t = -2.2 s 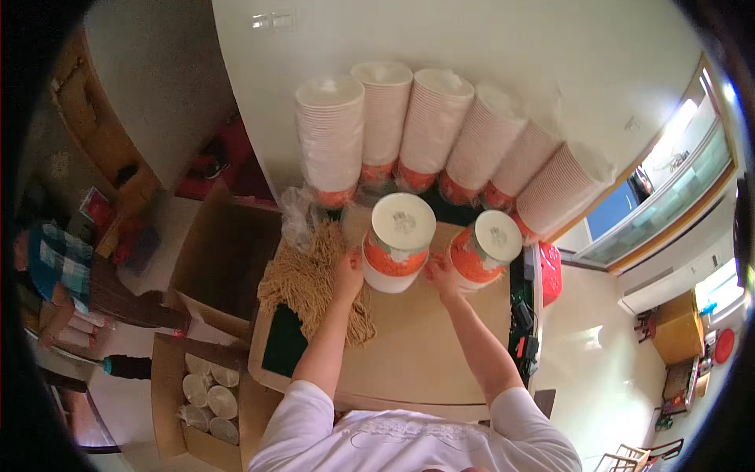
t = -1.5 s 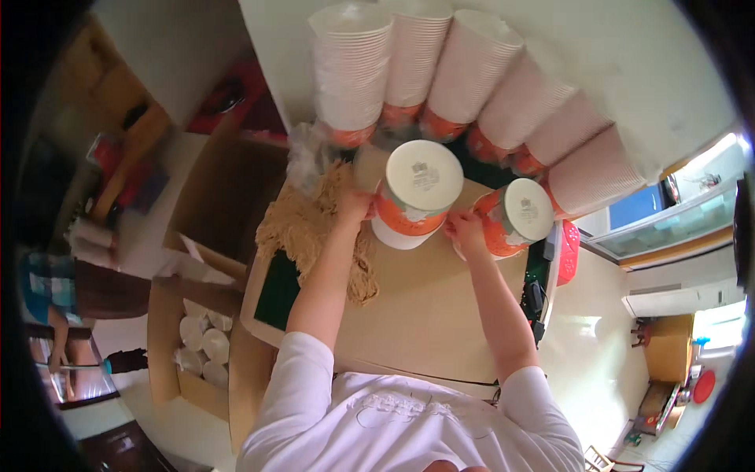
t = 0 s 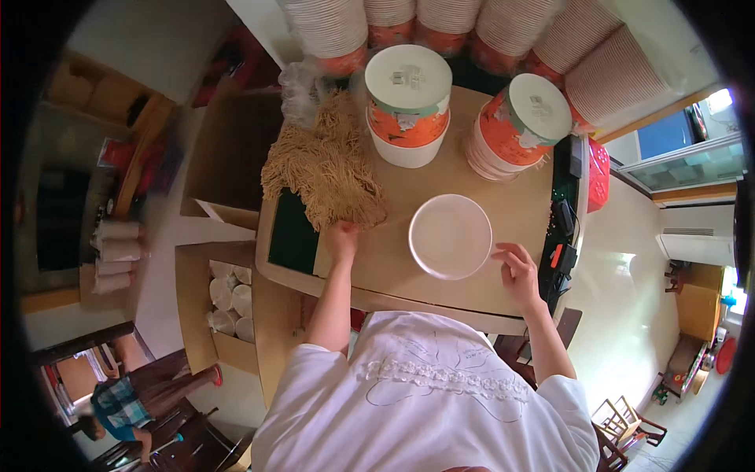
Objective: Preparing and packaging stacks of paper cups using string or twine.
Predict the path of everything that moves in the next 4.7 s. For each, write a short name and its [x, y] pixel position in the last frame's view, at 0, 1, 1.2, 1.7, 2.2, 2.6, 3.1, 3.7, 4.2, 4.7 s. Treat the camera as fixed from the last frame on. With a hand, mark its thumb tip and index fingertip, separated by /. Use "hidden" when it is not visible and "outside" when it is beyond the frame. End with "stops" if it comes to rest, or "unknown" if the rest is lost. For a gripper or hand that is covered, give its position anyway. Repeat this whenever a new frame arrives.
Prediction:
orange and green printed paper tub: [449, 236] [449, 236] [449, 236] [449, 236] [460, 267] [461, 259] [461, 259] [470, 261] stops
strand of tan twine: hidden [418, 309] [437, 313] [434, 272] [431, 258] [429, 260] [430, 257] [433, 256] [426, 262] [437, 262]
left hand: [355, 225]/[350, 227] [413, 313]/[410, 309] [425, 321]/[422, 318] [425, 266]/[423, 262] [422, 260]/[421, 236] [422, 262]/[423, 244] [415, 251]/[419, 243] [427, 254]/[427, 252] [421, 253]/[420, 253] [423, 249]/[424, 250]
right hand: [508, 267]/[498, 259] [431, 319]/[426, 302] [453, 326]/[451, 314] [447, 278]/[449, 276] [436, 243]/[433, 247] [433, 251]/[432, 252] [432, 253]/[431, 252] [439, 251]/[438, 252] [425, 284]/[422, 275] [456, 260]/[454, 252]

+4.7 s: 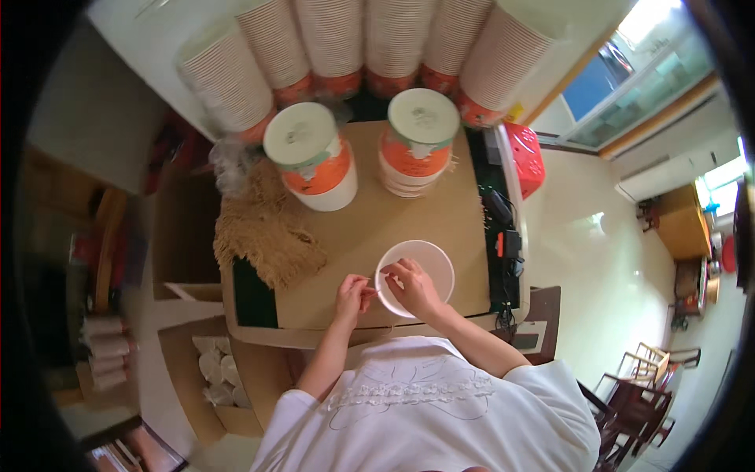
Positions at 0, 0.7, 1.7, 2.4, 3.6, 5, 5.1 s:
orange and green printed paper tub: [415, 278] [409, 276] [396, 272] [396, 276] [439, 288] [432, 309] [433, 309]
strand of tan twine: [377, 287] [366, 280] [349, 267] [351, 273] [388, 272] [403, 270] [404, 271]
left hand: [364, 279]/[366, 280] [357, 274]/[358, 276] [341, 277]/[337, 261] [346, 261]/[347, 262] [380, 268]/[381, 268] [398, 273]/[396, 275] [399, 273]/[396, 274]
right hand: [391, 280]/[387, 274] [479, 279]/[480, 273] [521, 340]/[531, 354] [564, 318]/[571, 323] [393, 278]/[396, 274] [410, 262]/[413, 262] [412, 263]/[414, 262]

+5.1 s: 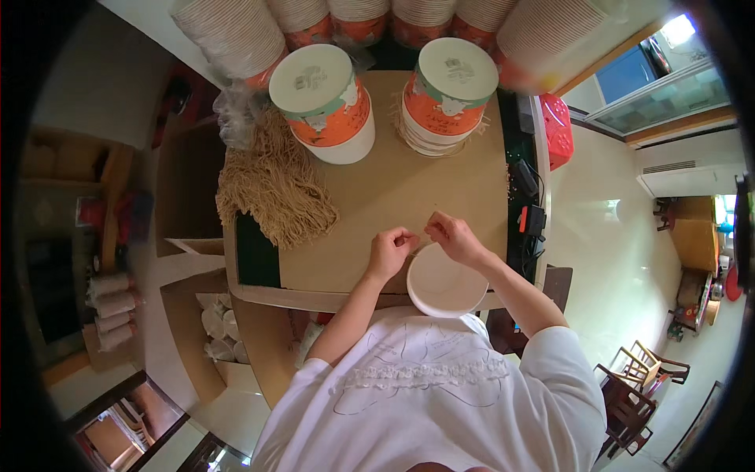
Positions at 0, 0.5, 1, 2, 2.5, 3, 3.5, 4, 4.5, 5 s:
strand of tan twine: [420, 237] [417, 248] [413, 246] [402, 254] [403, 252] stops
left hand: [415, 238]/[412, 239] [408, 254]/[403, 252] [408, 251]/[409, 246] [394, 250]/[402, 252] [397, 255]/[400, 252] [401, 254]/[398, 252] [397, 249]/[399, 244] stops
right hand: [431, 230]/[432, 229] [432, 237]/[433, 235] [422, 244]/[425, 243] [410, 256]/[411, 251] [412, 255]/[410, 248] [409, 251]/[412, 250] stops

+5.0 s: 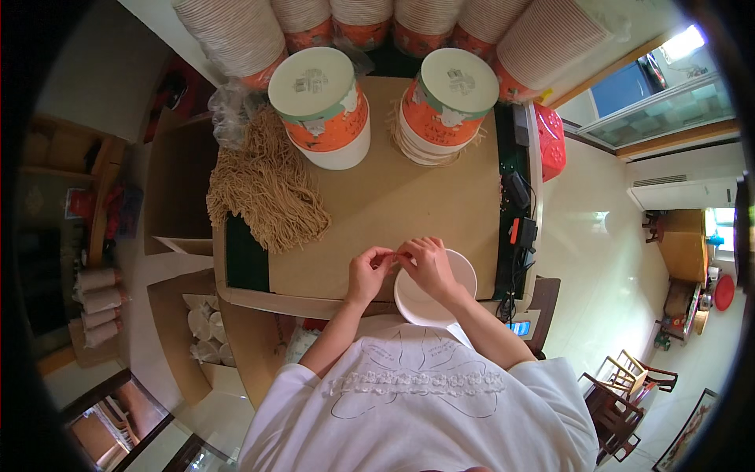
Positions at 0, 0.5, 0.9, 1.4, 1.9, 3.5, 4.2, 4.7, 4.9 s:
orange and green printed paper tub: [435, 288] [438, 288] [443, 285] [416, 287] stops
strand of tan twine: [395, 256] [395, 261] [402, 254] [403, 235] [411, 239] [409, 234] [403, 237] stops
left hand: [391, 256]/[392, 254] [385, 261]/[386, 259] [393, 261]/[395, 254] [399, 237]/[401, 232] [401, 242]/[405, 236] [403, 229]/[407, 228] [401, 239]/[403, 236] stops
right hand: [403, 257]/[405, 257] [407, 259]/[408, 256] [410, 259]/[411, 256] [408, 238]/[411, 235] [417, 241]/[417, 239] [414, 235]/[412, 238] stops

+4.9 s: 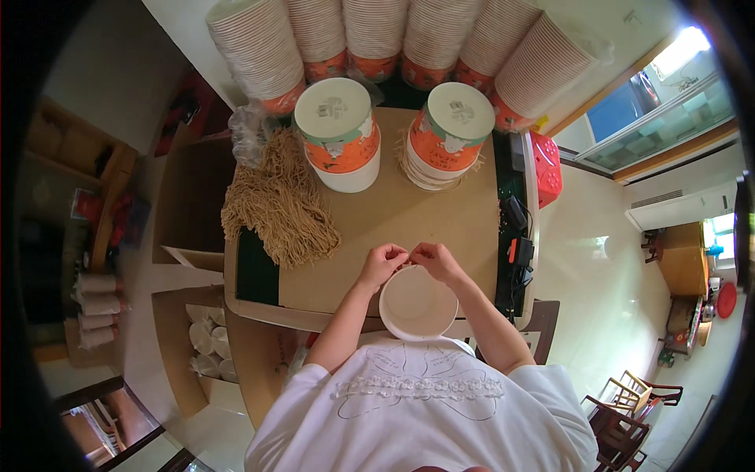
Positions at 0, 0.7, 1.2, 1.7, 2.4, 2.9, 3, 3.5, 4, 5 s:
orange and green printed paper tub: [419, 303] [412, 301] [414, 299] [416, 298] [408, 298] [405, 302] [405, 302] [405, 303] [412, 271] [372, 263]
strand of tan twine: [408, 257] [391, 259] [395, 251] [405, 241] [348, 256] [344, 262] [344, 262] [348, 260] [367, 257] hidden
left hand: [405, 254]/[406, 254] [380, 254]/[386, 254] [389, 244]/[391, 245] [401, 239]/[401, 238] [388, 242]/[385, 245] [398, 256]/[402, 250] [400, 262]/[404, 258] [400, 260]/[399, 258] [369, 245]/[357, 235] [342, 282]/[344, 268]
right hand: [413, 256]/[413, 259] [396, 252]/[397, 256] [400, 252]/[401, 255] [407, 237]/[407, 245] [408, 253]/[406, 260] [410, 259]/[409, 265] [410, 257]/[408, 263] [411, 264]/[408, 268] [440, 255]/[447, 242] [431, 273]/[416, 285]

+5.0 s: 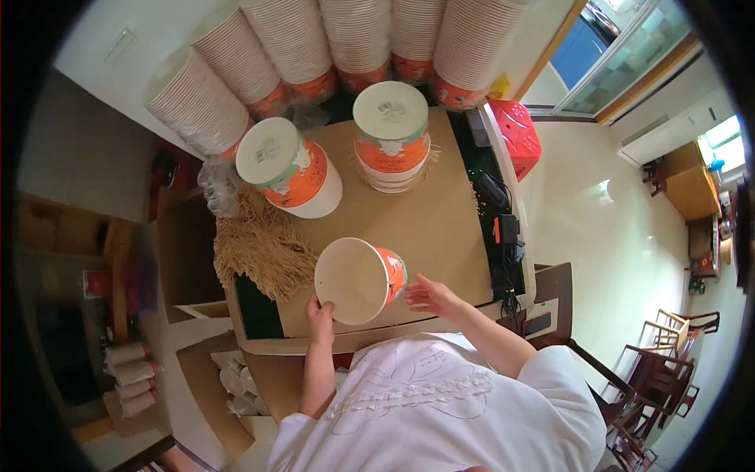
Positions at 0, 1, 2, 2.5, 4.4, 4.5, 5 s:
orange and green printed paper tub: [357, 280] [389, 289] [394, 289] [406, 285] [420, 290] stops
strand of tan twine: hidden [448, 285] [361, 274] [366, 277] [384, 288] [385, 288] [362, 293]
left hand: [333, 305]/[332, 291] [353, 291]/[354, 273] [352, 277]/[362, 265] [362, 277]/[363, 275] [369, 275]/[372, 276] stops
right hand: [419, 274]/[408, 289] [481, 205]/[471, 215] [366, 275]/[363, 274] [375, 282]/[376, 282] [426, 294]/[420, 285] [422, 298]/[420, 293] [356, 315]/[349, 310]

